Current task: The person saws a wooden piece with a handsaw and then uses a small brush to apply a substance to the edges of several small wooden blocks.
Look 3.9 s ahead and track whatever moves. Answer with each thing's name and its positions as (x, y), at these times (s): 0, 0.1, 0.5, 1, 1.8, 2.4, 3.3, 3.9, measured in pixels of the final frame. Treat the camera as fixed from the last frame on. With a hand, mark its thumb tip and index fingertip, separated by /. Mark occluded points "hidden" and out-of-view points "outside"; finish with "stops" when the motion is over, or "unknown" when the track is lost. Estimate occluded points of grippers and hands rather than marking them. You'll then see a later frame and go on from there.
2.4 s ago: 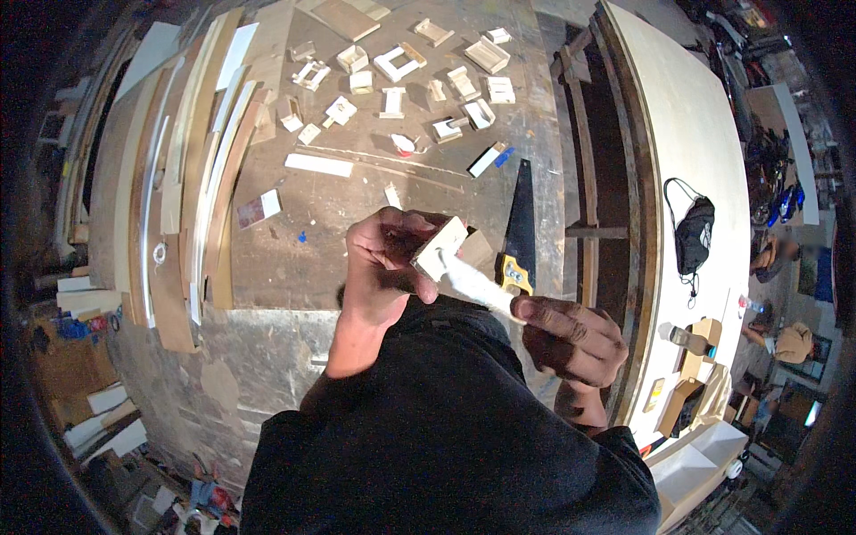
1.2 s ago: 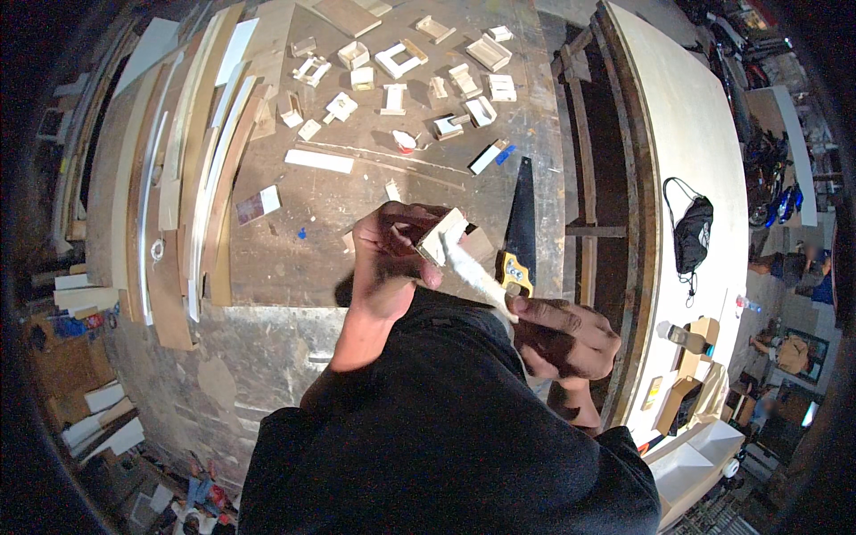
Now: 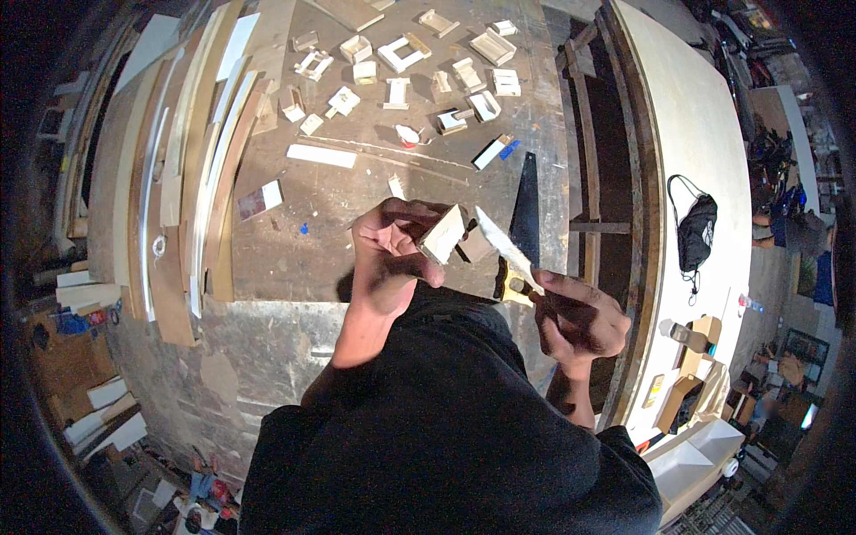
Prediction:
small flat plywood piece: (443, 234) (445, 233) (446, 237) (432, 240) (341, 225) (279, 222) (253, 231) (268, 238)
thick rectangular wooden block: hidden hidden hidden hidden hidden hidden (295, 214) (324, 217)
flat wooden glue spreader: (507, 249) (487, 261) (480, 278) (478, 283) (390, 268) (422, 168) (418, 135) (413, 135)
left hand: (443, 284)/(425, 212) (441, 282)/(427, 213) (446, 289)/(424, 214) (435, 285)/(415, 218) (344, 264)/(335, 211) (273, 246)/(281, 210) (241, 231)/(242, 226) (268, 263)/(255, 225)
right hand: (541, 309)/(550, 306) (530, 317)/(539, 315) (528, 331)/(538, 333) (526, 330)/(543, 338) (428, 302)/(432, 306) (431, 186)/(435, 186) (420, 139)/(427, 134) (359, 243)/(394, 216)

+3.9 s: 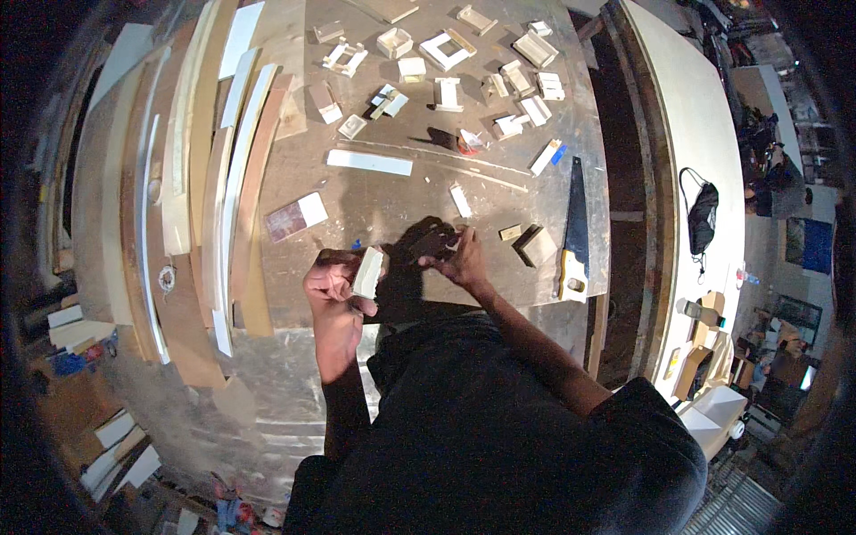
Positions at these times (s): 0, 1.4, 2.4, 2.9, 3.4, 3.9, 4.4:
small flat plywood piece: (368, 273) (537, 334) (583, 321) (634, 325) (648, 323) (646, 324) (641, 324)
thick rectangular wooden block: (443, 245) (775, 481) (766, 372) (738, 354) (729, 346) (725, 349) (710, 346)
left hand: (370, 304)/(348, 258) (539, 381)/(522, 306) (580, 359)/(572, 298) (627, 362)/(632, 306) (640, 355)/(650, 304) (638, 353)/(649, 304) (634, 356)/(641, 304)
right hand: (426, 258)/(459, 226) (653, 344)/(602, 300) (660, 332)/(639, 291) (661, 361)/(660, 308) (660, 356)/(654, 309) (653, 353)/(659, 316) (654, 365)/(656, 318)

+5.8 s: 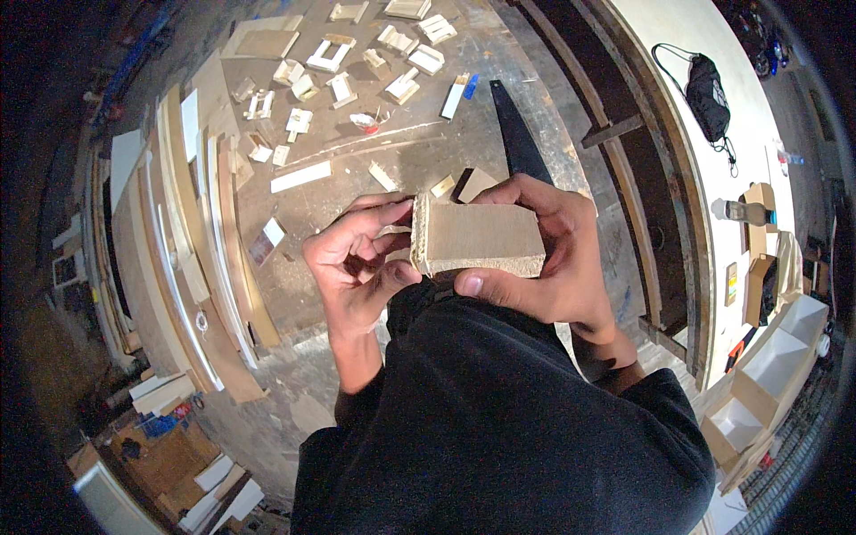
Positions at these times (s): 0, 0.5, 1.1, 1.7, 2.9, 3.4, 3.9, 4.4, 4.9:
small flat plywood piece: (421, 234) (405, 252) (410, 252) (407, 247) (362, 190) (365, 189) (351, 202) (369, 236) (372, 242)
thick rectangular wooden block: (484, 238) (471, 262) (477, 262) (470, 248) (399, 225) (377, 233) (404, 208) (425, 231) (430, 239)
left hand: (416, 272)/(398, 200) (406, 299)/(391, 213) (405, 306)/(391, 217) (403, 293)/(384, 211) (344, 229)/(366, 186) (316, 238)/(373, 186) (373, 239)/(339, 184) (350, 263)/(339, 185) (375, 278)/(352, 195)
right hand: (462, 287)/(475, 224) (451, 318)/(474, 234) (456, 310)/(474, 235) (452, 293)/(459, 233) (418, 261)/(418, 200) (415, 279)/(395, 159) (432, 292)/(420, 166) (433, 273)/(426, 201) (436, 280)/(431, 210)

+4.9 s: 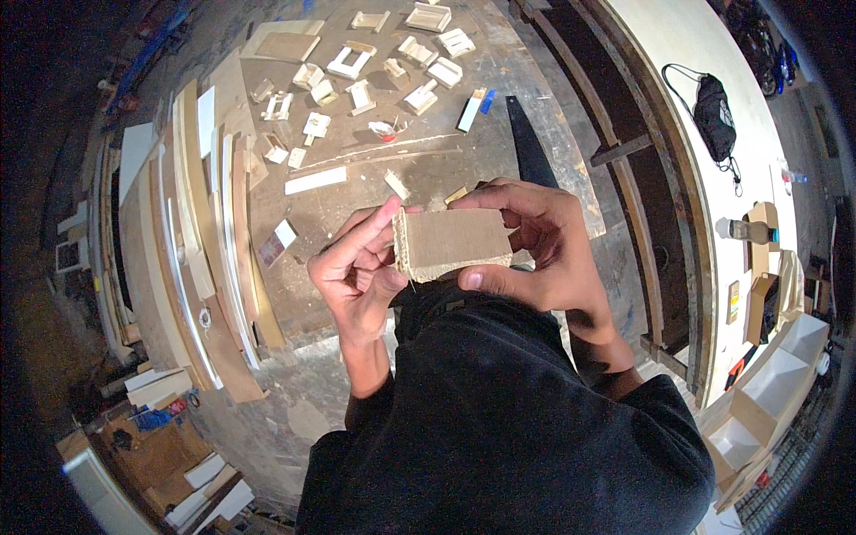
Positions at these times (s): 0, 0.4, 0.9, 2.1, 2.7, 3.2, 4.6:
small flat plywood piece: (401, 241) (404, 240) (403, 236) (381, 208) (297, 240) (258, 268) (221, 284)
thick rectangular wooden block: (457, 241) (461, 240) (459, 234) (433, 218) (328, 272) (283, 293) (241, 298)
left hand: (404, 274)/(382, 195) (408, 274)/(386, 195) (383, 269)/(382, 189) (397, 265)/(373, 183) (278, 291)/(308, 217) (244, 307)/(278, 239) (214, 311)/(229, 275)
right hand: (461, 280)/(459, 213) (464, 280)/(461, 212) (465, 272)/(461, 209) (434, 259)/(440, 199) (403, 362)/(427, 337) (235, 441)/(232, 427) (381, 242)/(402, 245)

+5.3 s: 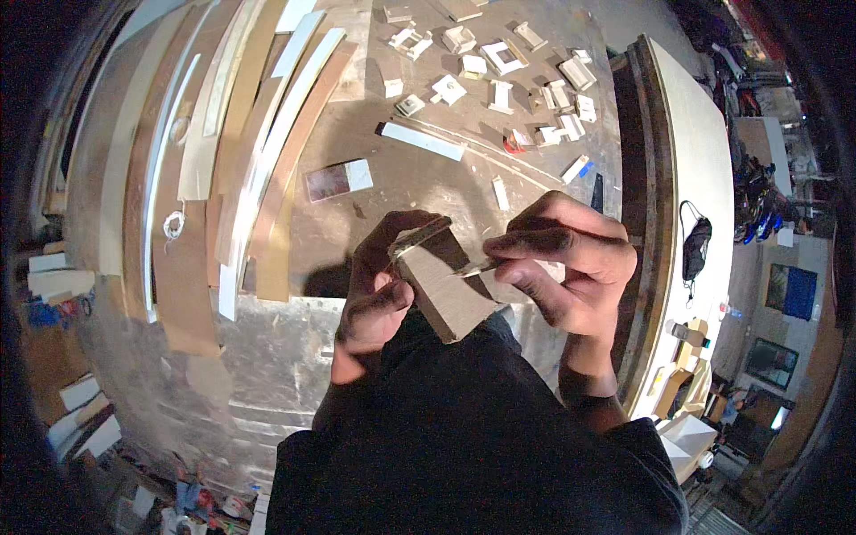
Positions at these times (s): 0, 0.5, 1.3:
small flat plywood piece: (420, 235) (496, 267) (551, 264)
thick rectangular wooden block: (449, 285) (519, 322) (575, 311)
thin small wood sliver: (480, 267) (533, 267) (603, 288)
left hand: (409, 290)/(420, 212) (495, 328)/(494, 240) (561, 310)/(540, 241)
right hand: (499, 266)/(503, 250) (545, 276)/(557, 260) (615, 291)/(628, 287)

